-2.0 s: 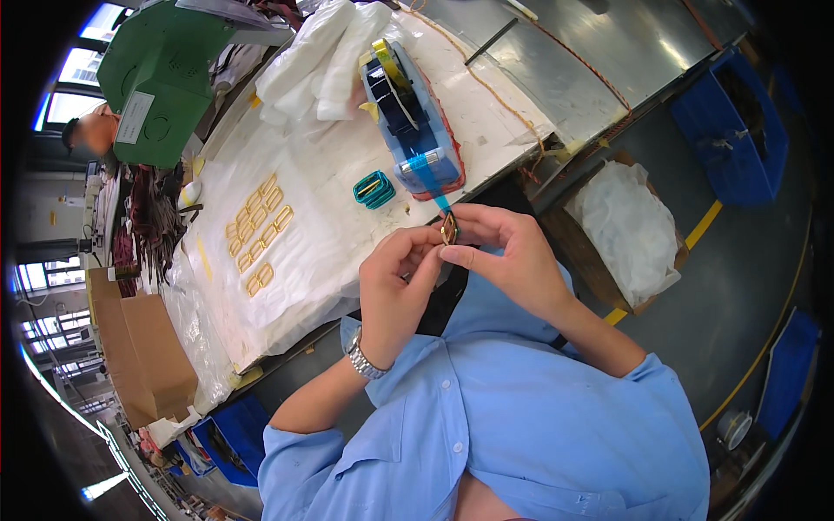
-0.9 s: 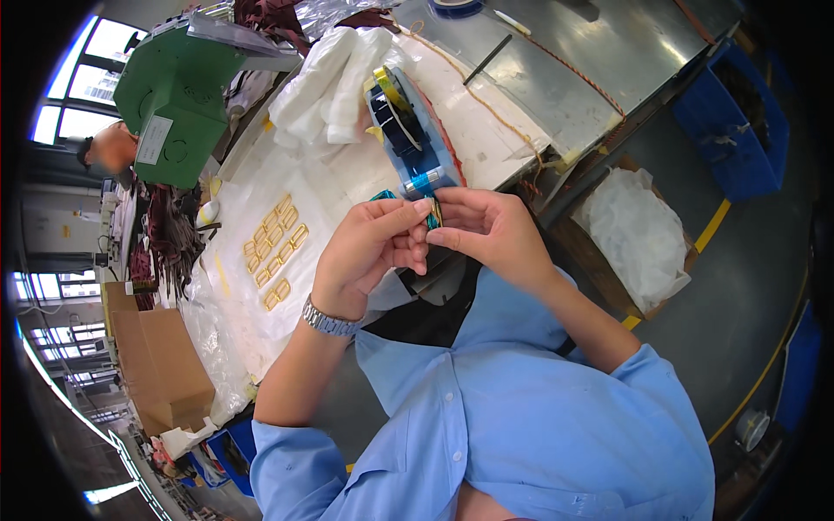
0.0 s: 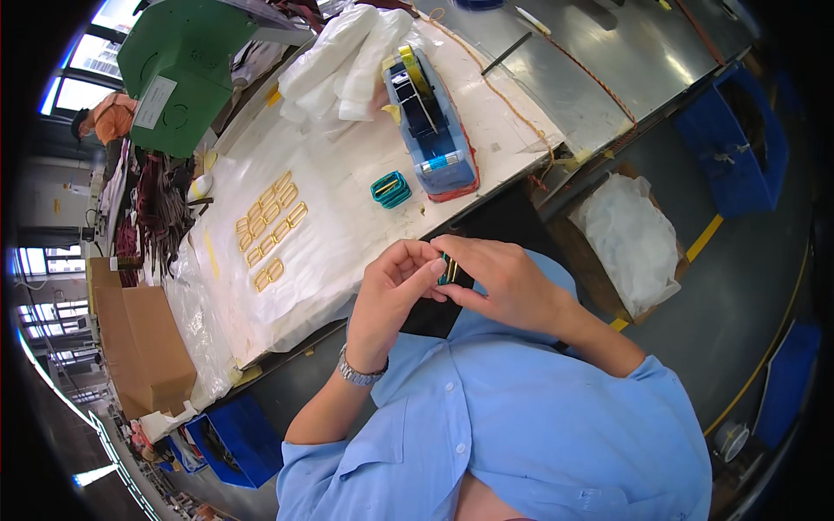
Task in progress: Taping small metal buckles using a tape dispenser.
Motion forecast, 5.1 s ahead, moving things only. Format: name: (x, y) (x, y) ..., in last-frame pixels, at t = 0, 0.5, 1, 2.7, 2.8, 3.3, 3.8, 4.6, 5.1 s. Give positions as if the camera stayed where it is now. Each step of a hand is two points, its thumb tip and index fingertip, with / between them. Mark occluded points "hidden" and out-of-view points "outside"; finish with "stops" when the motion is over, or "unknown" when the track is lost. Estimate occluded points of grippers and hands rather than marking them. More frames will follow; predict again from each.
gold metal buckle: (447, 270) (374, 194) (384, 177) stops
gold metal buckle: (275, 270) (275, 270) (275, 270) (275, 270) (275, 269) (275, 265) (325, 263) (463, 264) (466, 262)
blue tape strip: (438, 164) (438, 164) (438, 164) (459, 224) (462, 222) (469, 222) (464, 224) (456, 218) (456, 213)
left hand: (436, 257)/(444, 264) (383, 210)/(369, 181) (395, 204)/(385, 164) (405, 125)/(386, 75) (355, 141)/(338, 108) (280, 274)/(275, 272) (318, 272)/(320, 267) (453, 267)/(460, 261) (461, 263)/(467, 257)
right hand: (448, 295)/(437, 244) (444, 275)/(432, 220) (483, 230)/(477, 190) (477, 277)/(468, 282) (483, 271)/(473, 278) (486, 272)/(474, 265) (479, 275)/(466, 274) (477, 281)/(459, 257) (485, 257)/(459, 267)

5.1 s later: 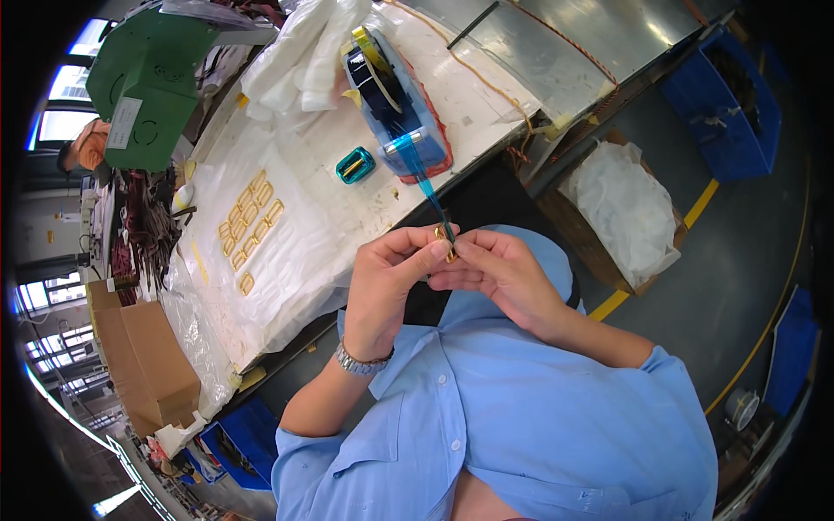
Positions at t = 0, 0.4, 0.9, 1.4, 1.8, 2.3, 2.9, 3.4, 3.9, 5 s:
gold metal buckle: (446, 242) (447, 241) (444, 234) (440, 219) (435, 210) (426, 189) (417, 182) (416, 183) (420, 172) (421, 256)
blue tape strip: (429, 193) (427, 187) (425, 183) (423, 177) (421, 173) (413, 157) (408, 151) (405, 151) (403, 147) (402, 141)
left hand: (439, 244)/(447, 237) (436, 231)/(449, 230) (435, 229)/(446, 238) (431, 217)/(440, 217) (438, 245)/(427, 222) (428, 204)/(425, 209) (412, 183)/(411, 208) (406, 188)/(408, 204) (410, 165)/(410, 199) (428, 275)/(411, 240)
right hand: (466, 236)/(439, 248) (465, 241)/(442, 250) (451, 265)/(442, 264) (437, 248)/(425, 195) (431, 237)/(423, 200) (436, 214)/(424, 204) (424, 212)/(406, 161) (417, 208)/(410, 173) (417, 194)/(414, 172) (428, 236)/(423, 240)

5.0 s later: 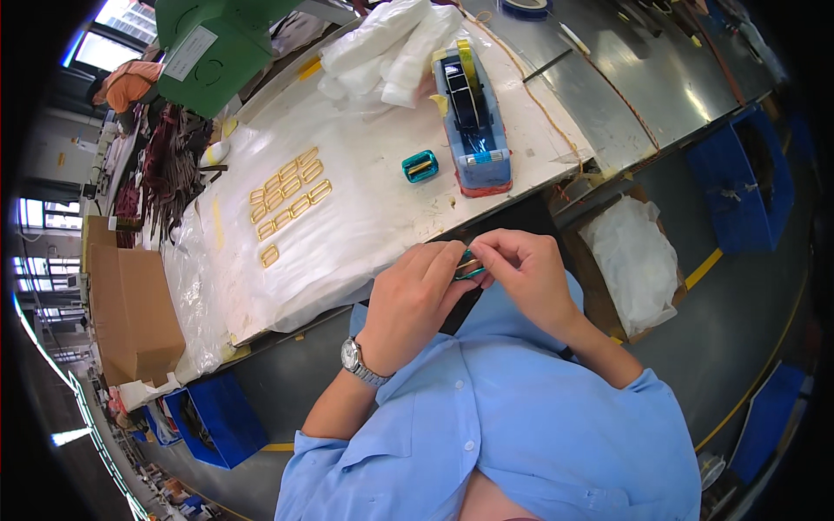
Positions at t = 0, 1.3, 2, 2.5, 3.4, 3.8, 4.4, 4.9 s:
gold metal buckle: (418, 164) (422, 157) (403, 137) stops
stack of blue-taped buckles: (421, 168) (423, 161) (405, 140) stops
gold metal buckle: (470, 266) (428, 206) stops
gold metal buckle: (319, 191) (319, 191) (319, 191) (319, 191) (319, 191) (318, 188) (473, 258) (484, 255)
blue tape strip: (482, 156) (482, 156) (482, 156) (495, 158) (498, 211) (494, 215) (484, 220) (479, 215)
left hand: (468, 285)/(463, 249) (426, 174)/(423, 140) (408, 148)/(403, 115) (464, 115)/(467, 96) (288, 183)/(286, 182) (322, 197)/(316, 195) (454, 262)/(461, 254) (469, 261)/(475, 256)
right hand: (477, 249)/(469, 251) (477, 261)/(465, 253) (537, 158)/(525, 146) (504, 170)/(504, 175) (509, 262)/(500, 264) (503, 267)/(492, 261) (497, 271)/(485, 253) (491, 274)/(479, 256)

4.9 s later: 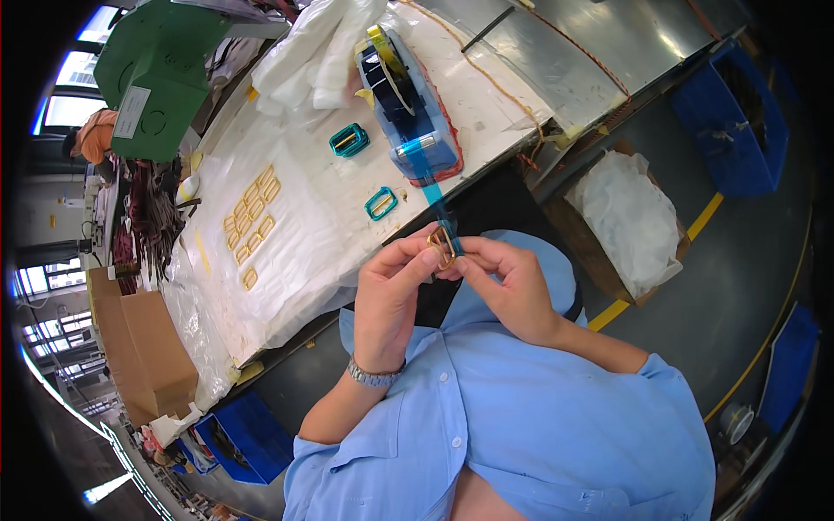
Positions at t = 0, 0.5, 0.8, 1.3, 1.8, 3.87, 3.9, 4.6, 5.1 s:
gold metal buckle: (442, 246) (444, 244) (447, 241) (446, 238) (447, 231) (428, 186) (429, 187) (424, 189) (429, 197)
blue tape strip: (435, 203) (435, 199) (433, 193) (433, 191) (432, 186) (418, 159) stops
left hand: (430, 255)/(437, 248) (433, 250)/(441, 243) (439, 244)/(447, 237) (432, 235)/(441, 234) (440, 226)/(455, 228) (427, 200)/(426, 200) (426, 197)/(425, 199) (418, 195)/(423, 213) (422, 196)/(426, 216)
right hand: (458, 264)/(444, 246) (458, 263)/(445, 245) (459, 261)/(444, 243) (463, 238)/(443, 246) (464, 240)/(443, 249) (439, 209)/(427, 190) (439, 207)/(427, 187) (422, 220)/(412, 197) (433, 218)/(421, 209)

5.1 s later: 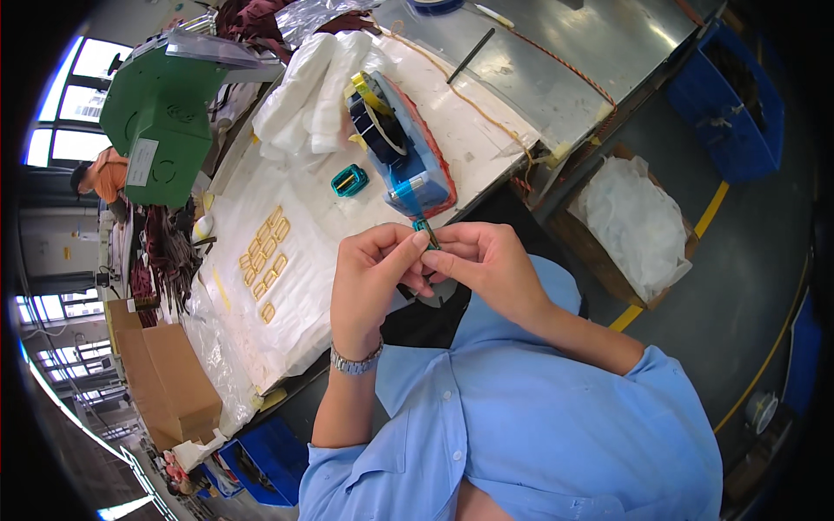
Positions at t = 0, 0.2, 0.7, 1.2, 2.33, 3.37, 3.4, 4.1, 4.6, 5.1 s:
gold metal buckle: (425, 234) (426, 234) (417, 217) (447, 252) (383, 238) stops
gold metal buckle: (267, 313) (267, 313) (267, 313) (267, 313) (267, 313) (267, 313) (267, 313) (265, 313) (420, 311) (451, 286)
blue tape strip: (410, 203) (412, 200) (409, 193) (402, 188) (402, 188) (452, 231) (454, 230) (445, 244) (440, 242) (433, 238)
left hand: (419, 233)/(425, 250) (416, 222)/(420, 243) (407, 219)/(407, 228) (441, 272)/(438, 243) (381, 247)/(370, 225) (313, 184)/(300, 160) (292, 198)/(284, 181) (268, 315)/(266, 313) (415, 325)/(414, 312) (446, 295)/(448, 289)
right hand: (431, 253)/(421, 243) (428, 262)/(423, 214) (416, 238)/(410, 214) (449, 265)/(444, 247) (451, 179)/(448, 168) (471, 280)/(468, 290) (477, 279)/(473, 288) (471, 293)/(461, 295) (468, 296)/(453, 285) (466, 301)/(450, 286)

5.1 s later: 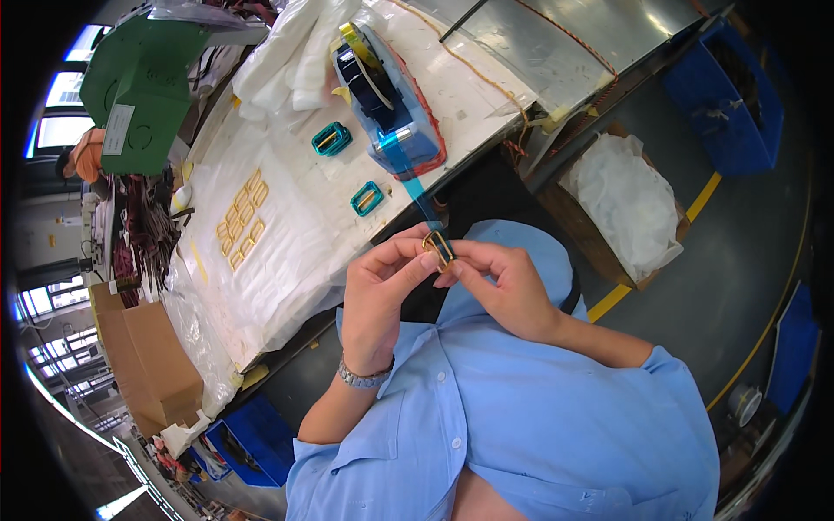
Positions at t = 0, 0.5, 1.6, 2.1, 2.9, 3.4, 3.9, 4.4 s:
gold metal buckle: (438, 250) (440, 250) (436, 232) (433, 216) (416, 195) (406, 189) (403, 175) (438, 236)
blue tape strip: (420, 198) (420, 196) (417, 181) (416, 175) (404, 163) (399, 157) (395, 153) (390, 142)
left hand: (433, 259)/(435, 254) (434, 255)/(438, 246) (430, 231)/(447, 240) (422, 225)/(430, 232) (420, 197)/(419, 211) (405, 181)/(401, 206) (397, 203)/(392, 167) (435, 260)/(428, 228)
right hand: (454, 267)/(437, 251) (459, 254)/(435, 253) (449, 270)/(445, 261) (434, 244)/(423, 206) (426, 236)/(416, 209) (414, 216)/(405, 161) (400, 198)/(399, 168) (454, 230)/(443, 225)

